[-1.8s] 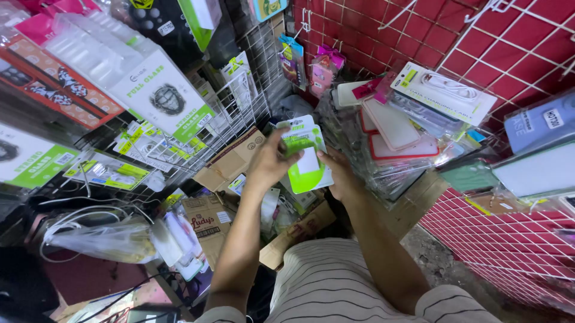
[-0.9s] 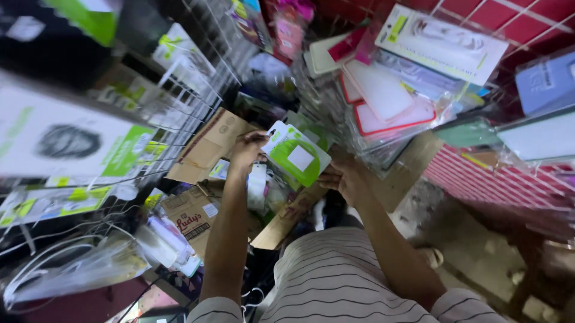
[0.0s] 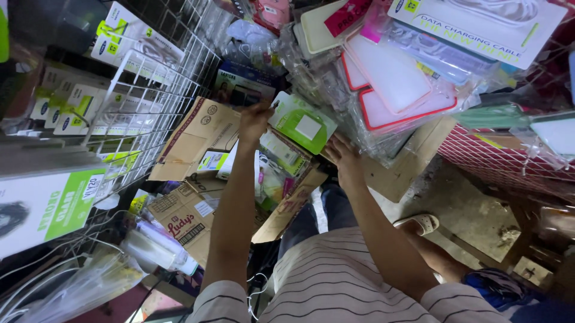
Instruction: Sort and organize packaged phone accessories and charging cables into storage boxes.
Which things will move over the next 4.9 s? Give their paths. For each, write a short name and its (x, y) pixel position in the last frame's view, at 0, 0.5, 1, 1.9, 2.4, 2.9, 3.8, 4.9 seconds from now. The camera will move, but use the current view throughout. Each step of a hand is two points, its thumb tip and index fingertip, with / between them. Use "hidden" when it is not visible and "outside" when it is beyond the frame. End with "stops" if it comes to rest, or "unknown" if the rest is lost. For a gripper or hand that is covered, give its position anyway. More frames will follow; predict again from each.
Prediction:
green and white charger pack: (303, 124) (288, 122) stops
white cable pack with lime header: (255, 169) (255, 169) (255, 169) (233, 151) (210, 169) (202, 164) (219, 153) (232, 143)
left hand: (272, 110)/(273, 107) (251, 121)/(255, 118) (228, 159)/(232, 153) (243, 154)/(221, 146) (189, 174)/(159, 157) (169, 177)/(170, 160) (247, 220)/(214, 196) (169, 143)/(173, 136)
right hand: (337, 142)/(334, 134) (323, 161)/(321, 153) (268, 149)/(264, 141) (253, 163)/(250, 153) (222, 170)/(214, 151) (218, 180)/(207, 161) (242, 140)/(209, 148) (246, 188)/(228, 167)

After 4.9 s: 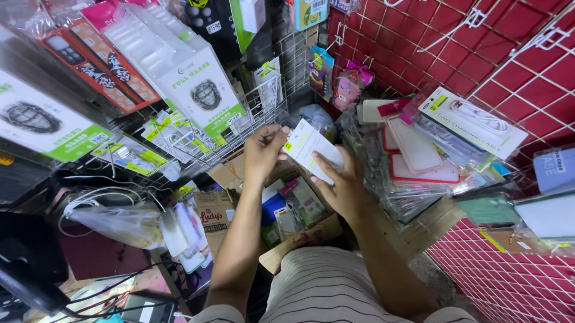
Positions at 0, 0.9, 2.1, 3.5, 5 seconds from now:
white cable pack with lime header: (314, 153) (324, 170) (334, 177) (353, 166) (348, 172)
left hand: (285, 129)/(285, 129) (313, 152)/(312, 145) (300, 157)/(304, 157) (323, 151)/(322, 145) (284, 194)/(288, 194)
right hand: (315, 179)/(315, 155) (346, 161)/(314, 165) (375, 199)/(358, 198) (378, 202)/(376, 196) (318, 207)/(313, 203)

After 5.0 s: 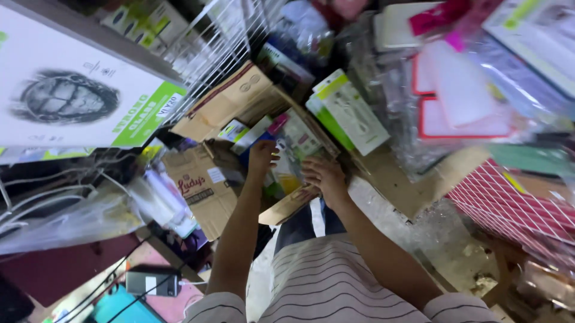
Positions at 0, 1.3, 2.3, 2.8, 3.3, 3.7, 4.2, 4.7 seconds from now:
lime and white Data Cable pack: (234, 132) (234, 132) (246, 129) (245, 157) (261, 178) (262, 185) (277, 180) (284, 197)
narrow white and green package: (252, 135) (260, 146) hidden hidden hidden hidden hidden hidden
left hand: (271, 146)/(275, 144) (248, 158)/(247, 153) (244, 138)/(238, 137) (235, 159)/(235, 160) (238, 167)/(241, 164) (276, 205)/(256, 180) (267, 182)/(260, 163) (308, 239)/(298, 210)
right hand: (314, 163)/(307, 157) (287, 173)/(283, 165) (293, 172)/(291, 163) (284, 168)/(282, 156) (287, 173)/(268, 176) (285, 177)/(278, 157) (306, 166)/(279, 165) (320, 162)/(281, 159)

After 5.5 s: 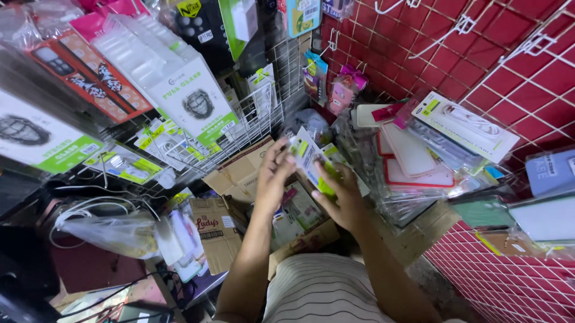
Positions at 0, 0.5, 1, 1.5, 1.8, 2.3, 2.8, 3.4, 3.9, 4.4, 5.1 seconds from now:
lime and white Data Cable pack: (314, 162) (331, 167) (339, 174) (329, 187) (328, 196) (331, 199) (340, 182) (349, 175) (349, 170) stops
clear packet with pink header: (298, 200) (298, 200) (298, 200) (298, 200) (298, 200) (298, 200) (298, 200) (298, 200) (298, 200) (298, 200) (296, 188)
left hand: (292, 159)/(286, 140) (282, 129)/(289, 132) (296, 138)/(299, 128) (326, 166)/(319, 143) (304, 157)/(309, 154) (300, 175)/(302, 173) (314, 158)/(316, 157) (326, 149)/(327, 149) (301, 157)/(306, 154) (286, 219)/(288, 217) (286, 206)/(290, 197)
right hand: (315, 194)/(319, 164) (332, 196)/(336, 170) (363, 176)/(330, 177) (346, 193)/(320, 186) (349, 200)/(321, 197) (375, 221)/(359, 219) (369, 217)/(365, 208) (372, 215)/(370, 206) (343, 217)/(340, 209) (312, 212)/(305, 204) (312, 203)/(306, 195)

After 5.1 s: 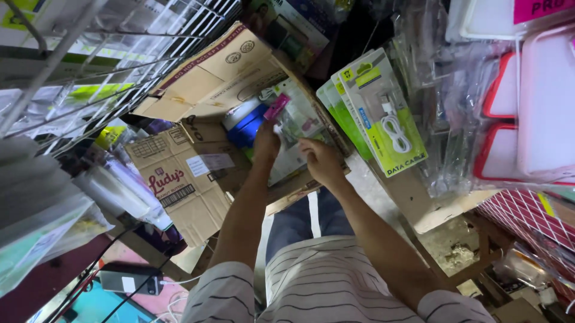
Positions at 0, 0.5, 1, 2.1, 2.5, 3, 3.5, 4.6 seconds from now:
second white cable pack with lime header: (298, 108) (298, 108) (296, 110) (267, 179) (295, 194) (297, 199) (336, 234) (338, 237)
clear packet with pink header: (285, 119) (259, 155) stops
left hand: (272, 136)/(275, 123) (298, 125)/(297, 120) (295, 112)/(289, 108) (261, 215)/(249, 199) (276, 245)/(256, 217) (279, 233)/(279, 214) outside (309, 270)/(280, 221)
right hand: (311, 152)/(301, 139) (310, 150)/(302, 137) (308, 154)/(301, 142) (312, 200)/(282, 182) (319, 238)/(309, 199) (324, 236)/(317, 185) (386, 205)/(322, 184) (327, 262)/(356, 233)

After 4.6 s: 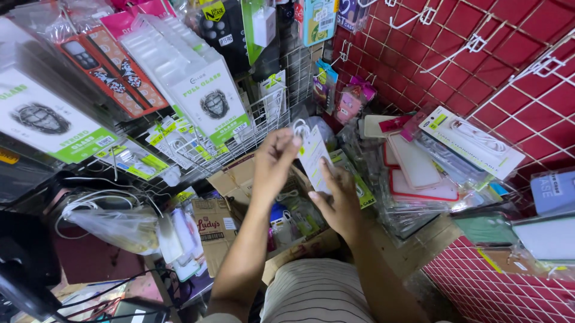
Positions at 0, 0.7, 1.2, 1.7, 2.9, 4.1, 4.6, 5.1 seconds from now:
second white cable pack with lime header: (316, 161) (336, 165) (326, 177) (330, 186) (349, 184) stops
left hand: (302, 145)/(295, 131) (285, 110)/(284, 111) (323, 159)/(315, 145) (309, 140)/(309, 138) (332, 157)/(329, 154) (285, 178)/(287, 176) (260, 218)/(260, 216) (280, 255)/(280, 246)
right hand: (312, 195)/(324, 162) (355, 173)/(325, 164) (351, 172)/(319, 167) (357, 180)/(323, 176) (378, 221)/(370, 212) (323, 225)/(319, 214) (295, 224)/(291, 213) (296, 216)/(291, 207)

